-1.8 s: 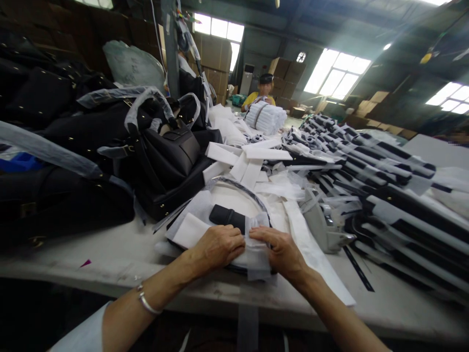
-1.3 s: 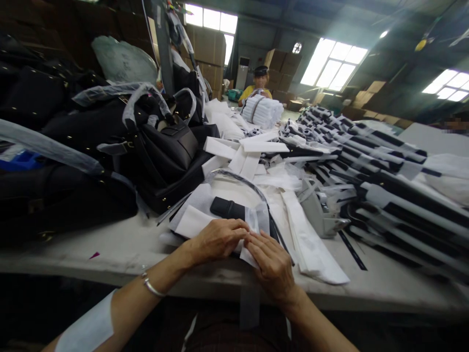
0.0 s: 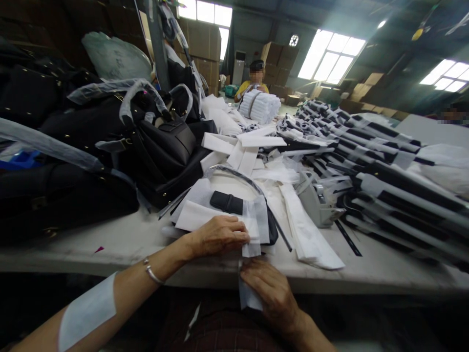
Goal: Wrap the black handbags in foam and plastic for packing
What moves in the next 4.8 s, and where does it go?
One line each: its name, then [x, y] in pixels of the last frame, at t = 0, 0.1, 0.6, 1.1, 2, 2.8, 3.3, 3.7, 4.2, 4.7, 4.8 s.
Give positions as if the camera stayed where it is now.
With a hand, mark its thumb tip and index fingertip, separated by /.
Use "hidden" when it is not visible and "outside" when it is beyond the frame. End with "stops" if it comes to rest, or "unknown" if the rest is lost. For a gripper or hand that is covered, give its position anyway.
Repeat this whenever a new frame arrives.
translucent plastic strip: [252, 244] [251, 244] [248, 243] [251, 233] [248, 239] [248, 237] [249, 237] [252, 235] [250, 220] stops
left hand: [244, 245]/[244, 244] [245, 244]/[243, 244] [245, 242]/[237, 244] [243, 243]/[240, 247] [243, 243]/[245, 239] [240, 242]/[239, 241] [239, 241]/[240, 242] [242, 240]/[244, 239] [243, 248]/[242, 243] [242, 227]/[241, 237] [242, 225]/[241, 234]
right hand: [255, 283]/[240, 278] [254, 286]/[238, 280] [251, 290]/[234, 288] [257, 263]/[245, 259] [252, 254]/[243, 257] [250, 245]/[251, 258] [251, 289]/[237, 285] [263, 271]/[248, 275] [254, 229]/[249, 235] [249, 222]/[256, 231] [249, 223]/[257, 230]

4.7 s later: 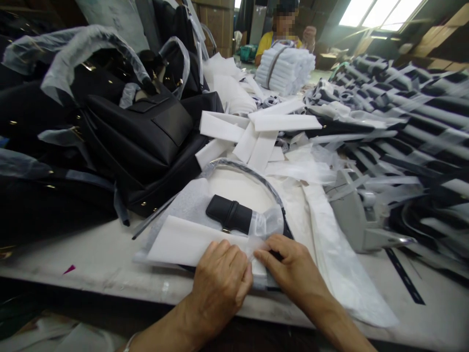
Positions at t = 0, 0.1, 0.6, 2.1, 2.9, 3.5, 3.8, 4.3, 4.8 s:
translucent plastic strip: [260, 244] [262, 242] [265, 243] [273, 253] [272, 250] [272, 252] [268, 255] [267, 267] [267, 256]
piece of clear tape: hidden hidden hidden hidden [401, 224] [400, 240] [382, 252] [254, 251] [255, 238]
left hand: [247, 261]/[244, 276] [248, 258]/[245, 272] [262, 292]/[262, 264] [255, 284]/[263, 273] [254, 280]/[262, 272] [254, 281]/[263, 274] [257, 285]/[262, 277] [257, 283]/[256, 273] [256, 281]/[258, 269]
right hand: [258, 249]/[268, 265] [259, 248]/[269, 262] [260, 244]/[265, 253] [382, 207]/[381, 212] [410, 211]/[414, 219] [400, 253]/[408, 262] [384, 263]/[395, 275] [261, 256]/[264, 251] [256, 234]/[259, 217]

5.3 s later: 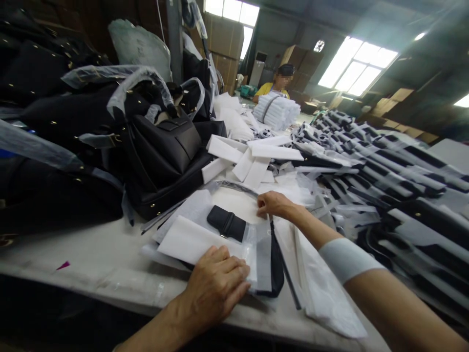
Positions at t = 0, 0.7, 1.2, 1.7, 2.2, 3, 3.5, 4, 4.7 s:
black handbag with white foam wrap: [218, 242] [217, 243] [221, 248] [224, 248] [240, 255] [239, 255] [238, 258] [237, 259] [236, 254]
translucent plastic strip: [259, 256] [259, 247] [258, 255] [263, 257] [277, 256] [277, 257] [279, 260] stops
left hand: [249, 281]/[251, 274] [251, 286]/[248, 277] [239, 278]/[239, 273] [181, 273]/[197, 241] [195, 291]/[212, 272] [196, 286]/[209, 272] [190, 295]/[208, 277] [200, 293]/[211, 269] [195, 276]/[213, 255]
right hand: [259, 214]/[261, 210] [229, 223]/[227, 209] [217, 297]/[232, 251] [243, 279]/[228, 255] [233, 285]/[219, 265] [232, 282]/[217, 262] [232, 287]/[214, 269] [216, 296]/[214, 270] [220, 265]/[214, 251]

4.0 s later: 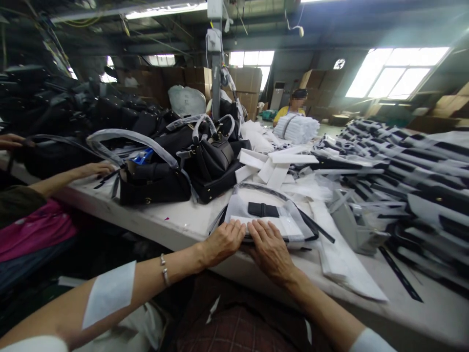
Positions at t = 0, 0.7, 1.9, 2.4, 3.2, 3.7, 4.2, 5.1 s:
black handbag with white foam wrap: [262, 220] [261, 213] hidden hidden [234, 184] [238, 182] [240, 186] [237, 189]
translucent plastic strip: [292, 221] [292, 219] hidden hidden [241, 177] [245, 178] [247, 180] [246, 182]
translucent plastic strip: hidden hidden [307, 191] [318, 180] [273, 236] [271, 244] [272, 223] [329, 251]
left hand: [240, 236]/[246, 225] [237, 220]/[247, 211] unknown
right hand: [250, 243]/[248, 225] [251, 219]/[247, 212] [315, 191]/[313, 194] [325, 174]/[326, 179] [276, 256]/[273, 248] [276, 215]/[282, 227] [277, 231]/[283, 233] [327, 236]/[331, 240]

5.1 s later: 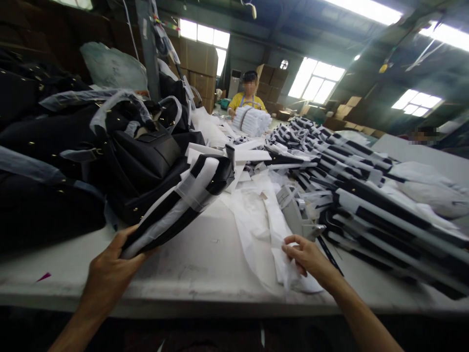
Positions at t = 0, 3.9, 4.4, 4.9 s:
translucent plastic strip: [284, 262] [411, 256] stops
translucent plastic strip: hidden [258, 210] [238, 239] [208, 284]
right hand: [281, 245]/[285, 245] [261, 231]/[258, 231] [227, 287]/[223, 287] outside

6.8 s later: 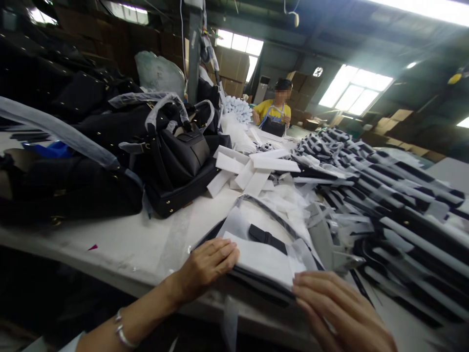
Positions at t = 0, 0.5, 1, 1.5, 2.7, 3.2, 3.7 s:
black handbag with white foam wrap: [260, 259] [260, 256] [259, 249] [258, 244] [258, 243] [260, 244] [259, 238]
translucent plastic strip: [302, 264] [300, 276] [297, 269] [294, 264] [296, 258] [296, 261] [295, 251]
translucent plastic strip: [230, 321] [251, 213] [251, 212] hidden [241, 205] [258, 201] [241, 233]
left hand: [228, 259]/[240, 252] [217, 270]/[231, 258] [225, 266]/[239, 253] [227, 262]/[240, 248] [229, 258]/[241, 245] [225, 256]/[240, 239] [225, 254]/[234, 235]

